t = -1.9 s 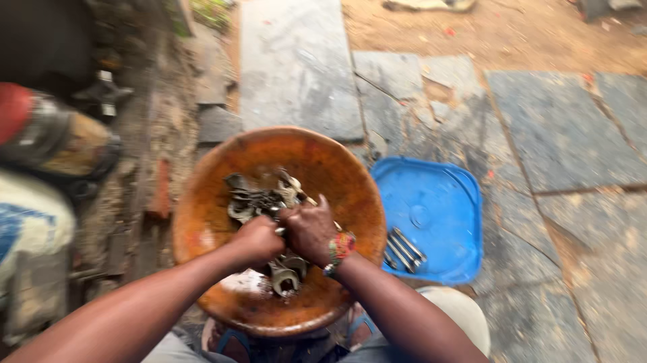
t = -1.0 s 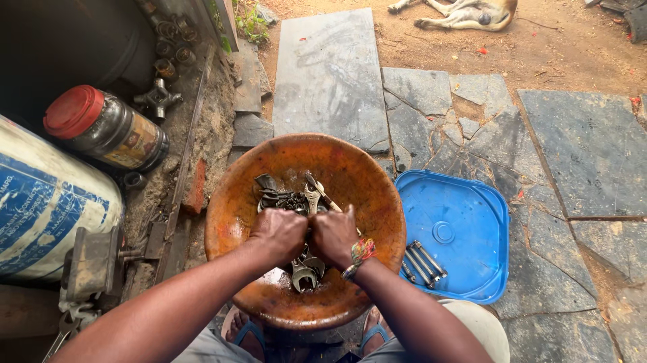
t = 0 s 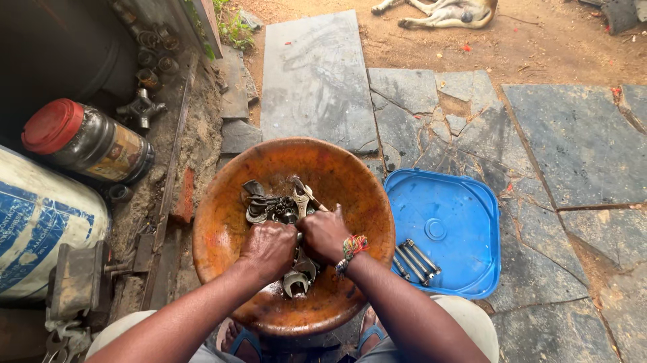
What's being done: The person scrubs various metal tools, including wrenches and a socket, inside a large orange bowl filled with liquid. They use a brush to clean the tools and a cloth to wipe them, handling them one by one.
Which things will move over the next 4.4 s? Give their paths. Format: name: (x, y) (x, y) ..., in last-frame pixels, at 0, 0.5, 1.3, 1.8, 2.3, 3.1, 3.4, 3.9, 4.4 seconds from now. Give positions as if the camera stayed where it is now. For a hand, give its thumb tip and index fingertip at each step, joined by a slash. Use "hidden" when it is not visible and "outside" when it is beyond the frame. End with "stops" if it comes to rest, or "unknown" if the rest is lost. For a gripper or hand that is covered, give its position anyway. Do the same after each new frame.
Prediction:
ball-headed metal socket tool: (299, 237) (293, 245) (300, 241) (299, 229) (297, 216) (301, 215) (297, 212) (289, 215) (269, 208)
dark strip of abrasive cloth: hidden hidden hidden hidden (319, 206) (325, 210) (326, 209) (317, 231) (317, 231)
left hand: (285, 243)/(280, 238) (288, 257)/(282, 260) (305, 250)/(293, 241) (296, 231)/(295, 255) (300, 232)/(304, 237) (299, 230)/(296, 219) (292, 221)/(300, 219) (288, 219)/(295, 217) (278, 211)/(280, 211)
right hand: (306, 229)/(298, 230) (305, 242)/(303, 236) (312, 231)/(309, 232) (297, 215)/(303, 210) (308, 215)/(298, 198) (309, 217)/(304, 209) (314, 210)/(307, 207) (318, 216)/(331, 204) (331, 218)/(335, 197)

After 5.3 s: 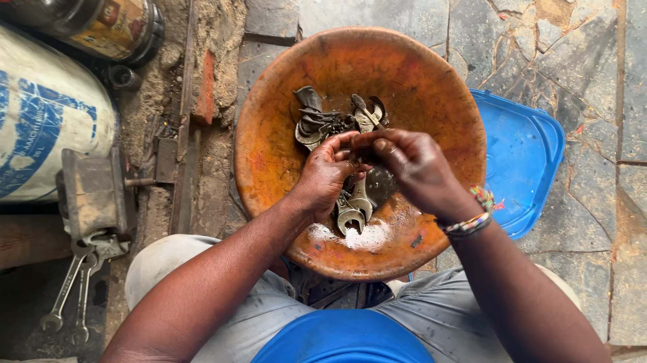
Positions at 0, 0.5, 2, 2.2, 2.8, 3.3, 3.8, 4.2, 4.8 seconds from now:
ball-headed metal socket tool: (343, 135) (352, 142) (368, 142) (375, 148) (381, 163) (367, 147) (360, 136) (359, 147) (312, 100)
dark strip of abrasive cloth: (366, 153) (371, 169) hidden hidden hidden hidden hidden hidden hidden
left hand: (364, 163)/(363, 136) (362, 153)/(353, 133) (356, 137)/(357, 114) (369, 161)/(374, 126) (375, 179)/(382, 154) (363, 139)/(363, 125) (353, 131)/(349, 111) (368, 157)/(365, 143) (316, 109)/(314, 109)
right hand: (379, 145)/(361, 147) (378, 154)/(378, 146) (381, 155)/(368, 150) (375, 168)/(366, 154) (371, 176)/(363, 159) (369, 173)/(358, 153) (377, 166)/(367, 138) (381, 150)/(375, 138) (369, 153)/(367, 144)

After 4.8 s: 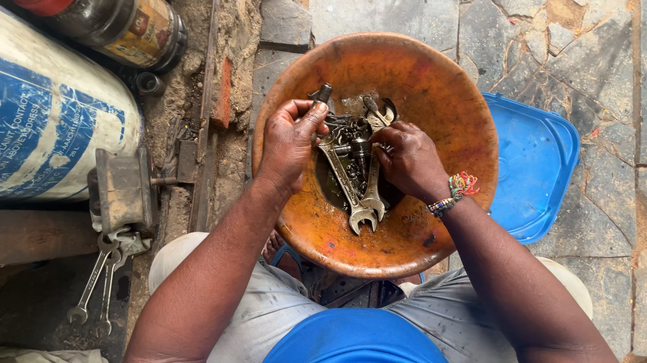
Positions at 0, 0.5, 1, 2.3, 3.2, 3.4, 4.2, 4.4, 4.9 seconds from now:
ball-headed metal socket tool: (319, 100) (332, 111) (347, 151) (328, 176) (328, 176) (328, 176) hidden hidden hidden
cream-colored toothbrush: hidden hidden (392, 154) hidden (374, 155) (385, 154) (389, 158) (416, 161) (391, 163)
small metal nut: hidden hidden hidden (334, 116) (348, 127) (358, 130) (359, 142) stops
left hand: (323, 108)/(322, 109) (333, 120)/(332, 123) (346, 165)/(337, 157) (335, 120)/(329, 108) (343, 117)/(354, 124) (354, 127)/(359, 137) (361, 131)/(354, 154) stops
right hand: (376, 152)/(374, 143) (365, 130)/(355, 114) (376, 118)/(369, 102) (390, 142)/(394, 136) (390, 176)/(374, 151) (394, 173)/(377, 146) (414, 173)/(392, 155) (433, 168)/(413, 154) (409, 179)/(386, 162)

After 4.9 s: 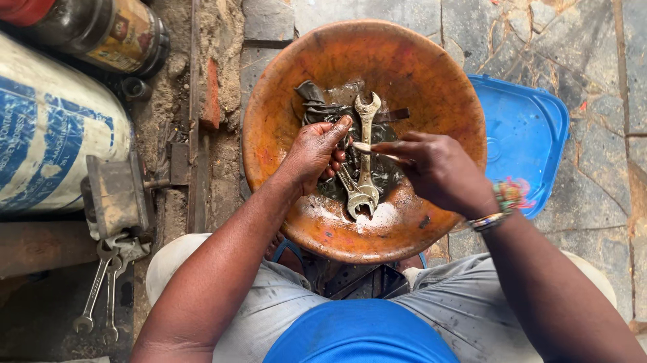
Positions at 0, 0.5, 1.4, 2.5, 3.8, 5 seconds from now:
cream-colored toothbrush: (378, 152) (369, 164) (343, 171) (359, 160) (351, 153) (388, 145)
small metal nut: (347, 134) (350, 154) (321, 153) (337, 148) (334, 146) (342, 124)
left hand: (347, 121)/(346, 145) (356, 158)/(360, 145) (286, 110)/(337, 111) (314, 117)/(345, 114) (317, 118)/(342, 116) (339, 120)/(341, 123)
right hand: (398, 166)/(373, 151) (371, 172)/(357, 154) (358, 171)/(345, 159) (367, 162)/(357, 146) (366, 166)/(347, 149) (397, 151)/(389, 133)

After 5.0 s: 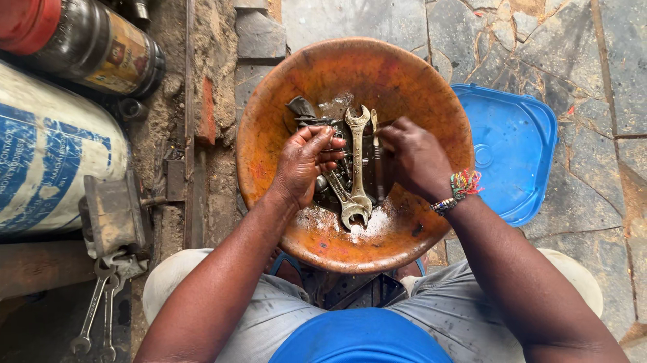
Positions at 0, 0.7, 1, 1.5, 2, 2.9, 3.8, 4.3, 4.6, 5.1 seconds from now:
ball-headed metal socket tool: (320, 182) (320, 182) (320, 182) (320, 182) (320, 182) (320, 182) (325, 156) (330, 157) (328, 153) (336, 155)
cream-colored toothbrush: (377, 151) (378, 133) (384, 124) (371, 136) (371, 136) (371, 136) (384, 124) (358, 121) stops
dark strip of abrasive cloth: (382, 125) (382, 125) (382, 125) (382, 125) (382, 125) (382, 125) (382, 125) (388, 116) (389, 160) (383, 154)
small metal nut: (332, 133) (330, 133) (329, 133) (328, 132) (346, 147) hidden hidden hidden hidden hidden
left hand: (328, 129)/(331, 132) (325, 128)/(329, 133) (321, 124)/(322, 129) (333, 145)/(331, 123) (348, 160)/(343, 142) (298, 160)/(298, 149) (329, 171)/(319, 149) (334, 154)/(332, 143) (333, 142)/(334, 131) (339, 144)/(338, 138)
right hand: (387, 157)/(378, 140) (378, 164)/(373, 153) (380, 165)/(380, 151) (362, 170)/(357, 158) (358, 152)/(349, 137) (370, 176)/(366, 172) (401, 124)/(406, 113) (405, 114)/(410, 114) (397, 153)/(394, 152) (392, 144)/(391, 139)

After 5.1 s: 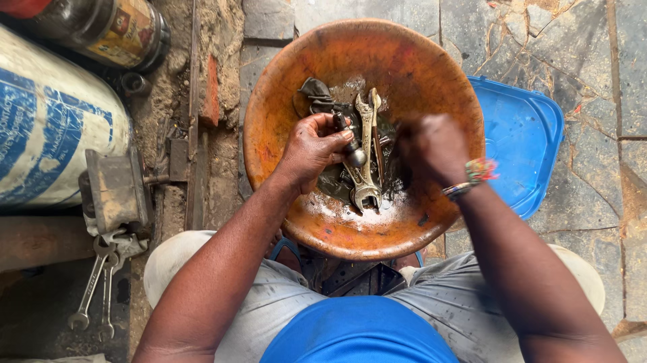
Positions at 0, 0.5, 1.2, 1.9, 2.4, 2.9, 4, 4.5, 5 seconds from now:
ball-headed metal socket tool: (349, 143) (350, 134) (355, 138) (375, 152) (370, 161) (376, 158) (373, 154) (383, 146) hidden
dark strip of abrasive cloth: (396, 146) (362, 132) (366, 141) hidden hidden hidden hidden hidden hidden
left hand: (348, 134)/(347, 128) (347, 129)/(348, 127) (357, 136)/(357, 132) (369, 168)/(372, 140) (367, 173)/(365, 153) (368, 151)/(356, 158) (380, 171)/(373, 147) (369, 152)/(359, 147) (376, 163)/(371, 155)
right hand: (402, 137)/(400, 132) (367, 152)/(372, 146) (360, 155)/(363, 134) (366, 158)/(363, 160) (364, 176)/(357, 174) (358, 173)/(362, 161) (384, 140)/(378, 136) (377, 150)/(370, 138) (378, 145)/(374, 141)

